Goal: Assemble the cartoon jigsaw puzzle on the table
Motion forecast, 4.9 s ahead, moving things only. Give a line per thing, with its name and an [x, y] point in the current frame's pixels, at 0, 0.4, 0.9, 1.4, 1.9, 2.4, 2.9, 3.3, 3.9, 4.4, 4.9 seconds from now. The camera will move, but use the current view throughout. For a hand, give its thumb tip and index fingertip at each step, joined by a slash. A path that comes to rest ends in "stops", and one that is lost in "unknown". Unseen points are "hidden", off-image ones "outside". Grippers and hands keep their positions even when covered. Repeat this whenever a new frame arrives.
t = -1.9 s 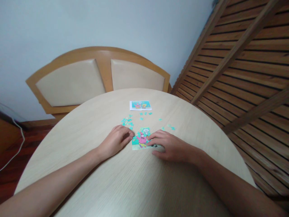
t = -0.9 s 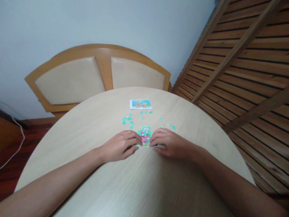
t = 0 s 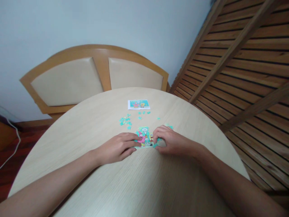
green and yellow puzzle piece: [158, 130] [157, 131] [154, 131] [153, 131] [153, 132] [153, 132] [154, 133] [157, 131] [161, 127] stops
right hand: [158, 147]/[155, 145] [157, 132]/[158, 132] [156, 130]/[154, 130] [155, 131]/[152, 131] [155, 132]/[152, 131] [154, 132]/[152, 132] [156, 133]/[154, 135] [158, 142]/[158, 141] [162, 146]/[162, 149] [160, 147]/[159, 147] [160, 147]/[158, 148]

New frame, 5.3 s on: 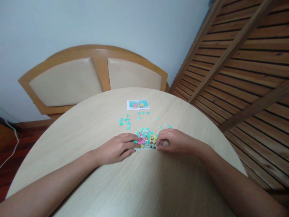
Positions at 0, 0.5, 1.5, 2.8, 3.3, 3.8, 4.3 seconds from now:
left hand: [135, 151]/[143, 148] [134, 151]/[143, 147] [134, 145]/[140, 144] [128, 131]/[128, 126] [124, 133]/[127, 133] [130, 137]/[132, 139] [142, 145]/[143, 147]
right hand: [158, 148]/[158, 150] [158, 148]/[158, 149] [156, 147]/[155, 149] [158, 147]/[155, 147] [158, 146]/[155, 146] [155, 146]/[153, 146] [140, 150]/[145, 155]

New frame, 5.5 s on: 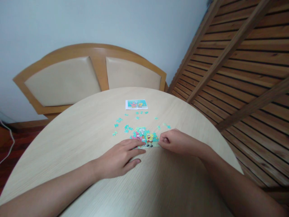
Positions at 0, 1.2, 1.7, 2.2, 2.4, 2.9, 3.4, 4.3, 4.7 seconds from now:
partly assembled cartoon jigsaw puzzle: [143, 139] [143, 139] [145, 142] [146, 147] stops
green and yellow puzzle piece: [158, 127] [158, 127] [158, 128] [157, 131] [157, 131] [157, 131] [157, 131] [154, 133] [151, 134]
left hand: [139, 161]/[146, 154] [138, 161]/[146, 154] [140, 164]/[148, 159] [140, 167]/[147, 165] stops
right hand: [162, 142]/[167, 147] [166, 129]/[164, 127] [159, 130]/[159, 127] [160, 129]/[155, 130] [160, 126]/[156, 123] [160, 126]/[153, 120] [156, 133]/[158, 131] [156, 135]/[154, 132] [154, 134]/[152, 134]

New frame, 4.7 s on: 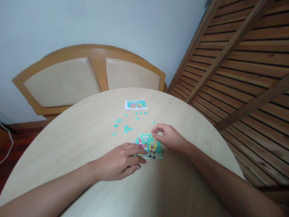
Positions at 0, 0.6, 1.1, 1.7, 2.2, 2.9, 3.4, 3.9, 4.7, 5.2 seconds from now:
partly assembled cartoon jigsaw puzzle: [147, 147] [147, 147] [147, 147] [147, 147] [146, 144] [140, 137] stops
pale green puzzle piece: hidden hidden hidden [165, 124] [162, 126] [159, 139] [159, 139] [158, 140] stops
left hand: [141, 167]/[147, 165] [141, 167]/[147, 165] [140, 168]/[147, 165] [141, 167]/[148, 165] [140, 165]/[147, 161] [137, 155]/[143, 151] stops
right hand: [154, 134]/[152, 134] [155, 134]/[151, 134] [153, 135]/[151, 135] [171, 120]/[170, 121] [161, 127]/[160, 126] [161, 140]/[157, 140] [161, 140]/[159, 139] [163, 142]/[159, 139] stops

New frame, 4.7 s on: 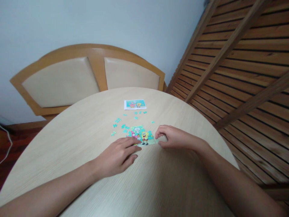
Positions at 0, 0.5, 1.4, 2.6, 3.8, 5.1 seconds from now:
partly assembled cartoon jigsaw puzzle: [139, 136] [139, 136] [140, 136] [148, 148] stops
pale green puzzle piece: [157, 140] [156, 140] [166, 156] [166, 156] [166, 156] hidden
left hand: [136, 155]/[142, 151] [135, 155]/[142, 151] [136, 156]/[142, 152] [134, 149]/[142, 146] [123, 127]/[124, 122] [131, 137]/[134, 139]
right hand: [162, 143]/[156, 140] [162, 142]/[156, 140] [171, 122]/[170, 124] [165, 128]/[166, 128] [154, 130]/[150, 124] [154, 130]/[151, 124]

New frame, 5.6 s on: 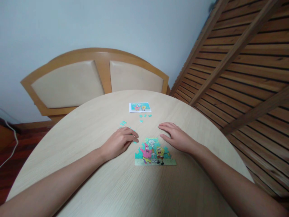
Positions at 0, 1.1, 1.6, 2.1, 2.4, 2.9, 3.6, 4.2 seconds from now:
light turquoise puzzle piece: hidden hidden [160, 128] [159, 128] [159, 131] [160, 132] [150, 136] [140, 140]
left hand: [134, 139]/[139, 143] [136, 141]/[138, 138] [118, 126]/[119, 123] [123, 130]/[125, 128] [135, 143]/[139, 139] [136, 142]/[138, 144] stops
right hand: [161, 134]/[157, 128] [161, 134]/[157, 128] [163, 132]/[160, 123] [161, 133]/[157, 129] [160, 132]/[157, 130] [160, 132]/[159, 131] [146, 138]/[144, 139] [143, 138]/[141, 138]

